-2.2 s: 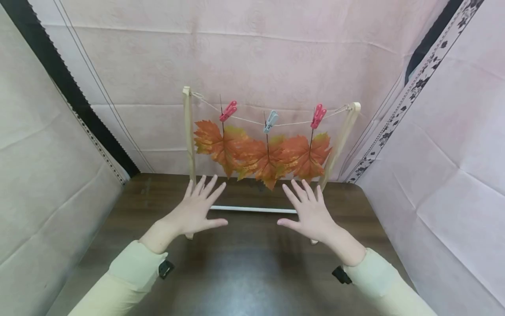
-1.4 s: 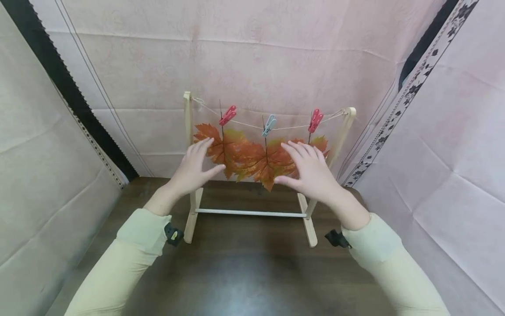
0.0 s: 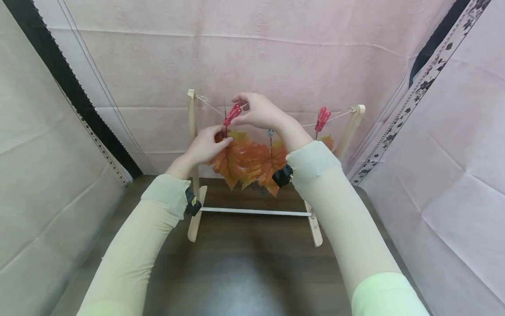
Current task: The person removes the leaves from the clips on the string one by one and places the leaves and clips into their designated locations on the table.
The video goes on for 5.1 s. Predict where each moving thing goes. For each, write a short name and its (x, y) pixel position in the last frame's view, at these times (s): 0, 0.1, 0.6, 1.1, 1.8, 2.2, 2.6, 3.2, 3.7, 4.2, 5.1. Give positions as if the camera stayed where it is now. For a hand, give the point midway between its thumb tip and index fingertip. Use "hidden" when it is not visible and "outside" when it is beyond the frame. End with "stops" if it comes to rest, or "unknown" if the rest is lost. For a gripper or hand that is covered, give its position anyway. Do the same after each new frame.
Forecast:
orange maple leaf: (228, 158) (228, 159) (226, 162) (221, 164) (222, 164) (221, 164) (221, 166) (214, 170) (208, 180) (203, 191) (185, 227)
red clothespin: (233, 114) (233, 114) (230, 119) (230, 119) (235, 112) (238, 107) (241, 106) (247, 104) (256, 109) (266, 118) (300, 164)
left hand: (229, 138) (228, 140) (225, 143) (222, 142) (223, 140) (223, 141) (223, 143) (216, 148) (210, 159) (205, 172) (199, 203)
right hand: (229, 111) (229, 112) (231, 110) (232, 111) (240, 105) (244, 100) (246, 100) (255, 99) (263, 104) (273, 114) (305, 158)

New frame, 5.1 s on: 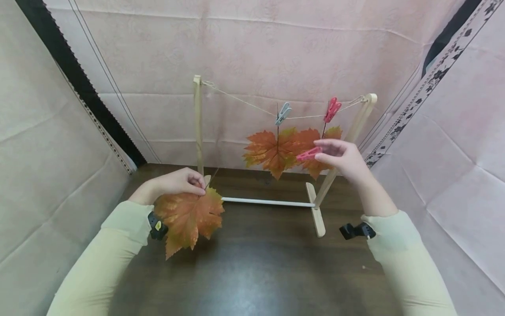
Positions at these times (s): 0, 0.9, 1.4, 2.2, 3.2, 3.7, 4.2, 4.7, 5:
orange maple leaf: (191, 217) (188, 245) (193, 249) (195, 255) (200, 258) stops
red clothespin: (308, 155) (321, 211) (322, 223) (322, 242) stops
left hand: (203, 193) (195, 231) (198, 237) (200, 246) (214, 213) (225, 181) (237, 160) (248, 141) (255, 134)
right hand: (313, 150) (324, 210) (324, 223) (325, 243) (330, 213) (335, 175) (324, 146) (307, 117) (298, 105)

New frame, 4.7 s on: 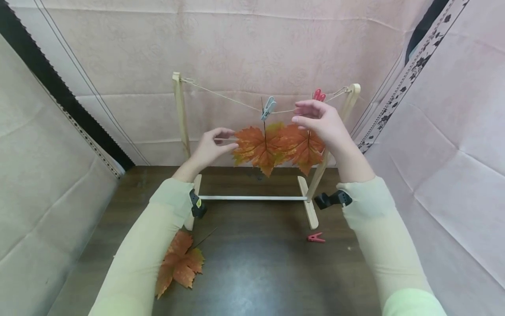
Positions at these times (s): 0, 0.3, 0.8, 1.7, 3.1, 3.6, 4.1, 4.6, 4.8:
orange maple leaf: (261, 147) (261, 147) (261, 147) (261, 154) (254, 165) (249, 167) (237, 175) (229, 183) (223, 191)
light blue clothespin: (268, 108) (268, 108) (268, 108) (268, 111) (277, 98) (283, 94) (288, 103) (294, 122) (297, 137)
left hand: (234, 139) (241, 130) (261, 129) (264, 135) (262, 144) (255, 147) (242, 153) (235, 162) (229, 170)
right hand: (292, 111) (283, 99) (271, 97) (268, 104) (281, 91) (288, 88) (292, 97) (296, 115) (299, 132)

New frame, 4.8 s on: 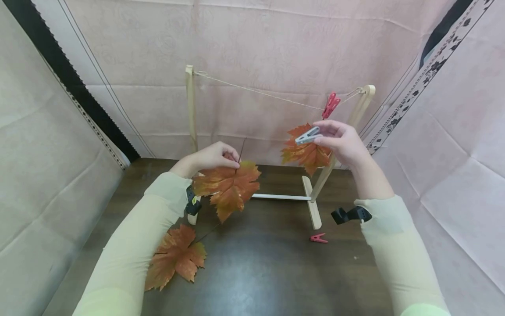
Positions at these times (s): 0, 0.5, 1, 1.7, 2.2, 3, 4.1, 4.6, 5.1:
orange maple leaf: (230, 188) (216, 208) (199, 224) (179, 243) (178, 245) (182, 251) (186, 248) (197, 249) (197, 249)
light blue clothespin: (308, 136) (317, 161) (325, 185) (327, 201) (329, 208) (328, 241) (328, 247) stops
left hand: (237, 166) (227, 190) (209, 207) (187, 223) (191, 223) (196, 228) (195, 228) (210, 202) (225, 184)
right hand: (311, 132) (319, 160) (328, 187) (330, 202) (332, 209) (331, 241) (332, 241) (345, 204) (361, 173)

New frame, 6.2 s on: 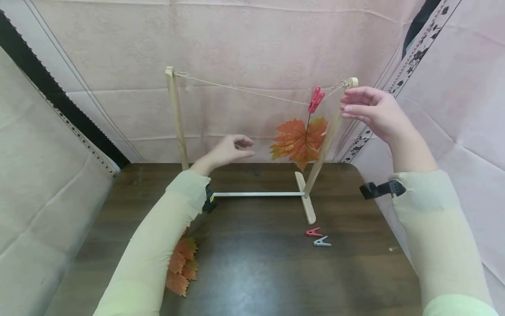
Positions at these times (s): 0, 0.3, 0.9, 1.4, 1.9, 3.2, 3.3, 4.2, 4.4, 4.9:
orange maple leaf: (301, 141) (301, 141) (301, 141) (301, 142) (297, 149) (295, 152) (294, 153) (285, 157) (284, 158) (277, 163)
red clothespin: (316, 99) (316, 99) (316, 99) (313, 99) (309, 103) (312, 102) (312, 99) (320, 81) (321, 78) (321, 83)
left hand: (253, 149) (267, 138) (293, 126) (306, 122) (303, 128) (299, 135) (299, 136) (291, 141) (290, 141) (283, 145)
right hand: (342, 101) (336, 86) (319, 87) (315, 89) (312, 92) (314, 92) (315, 90) (324, 72) (325, 68) (326, 73)

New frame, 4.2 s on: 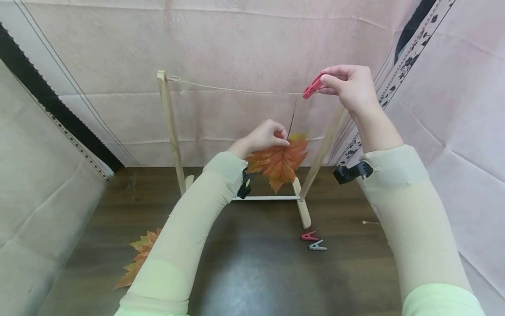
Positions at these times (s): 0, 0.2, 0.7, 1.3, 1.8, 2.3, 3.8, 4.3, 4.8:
orange maple leaf: (280, 161) (279, 162) (272, 166) (260, 171) (234, 184) (222, 197) (160, 248) (158, 255) (161, 257)
red clothespin: (314, 86) (315, 83) (315, 88) (320, 109) (324, 137) (326, 162) (330, 205) (332, 212) (326, 222)
left hand: (286, 144) (285, 145) (278, 149) (266, 154) (244, 162) (223, 177) (172, 225) (162, 232) (166, 235)
right hand: (318, 77) (318, 73) (319, 78) (323, 100) (329, 132) (327, 160) (334, 203) (333, 211) (328, 223)

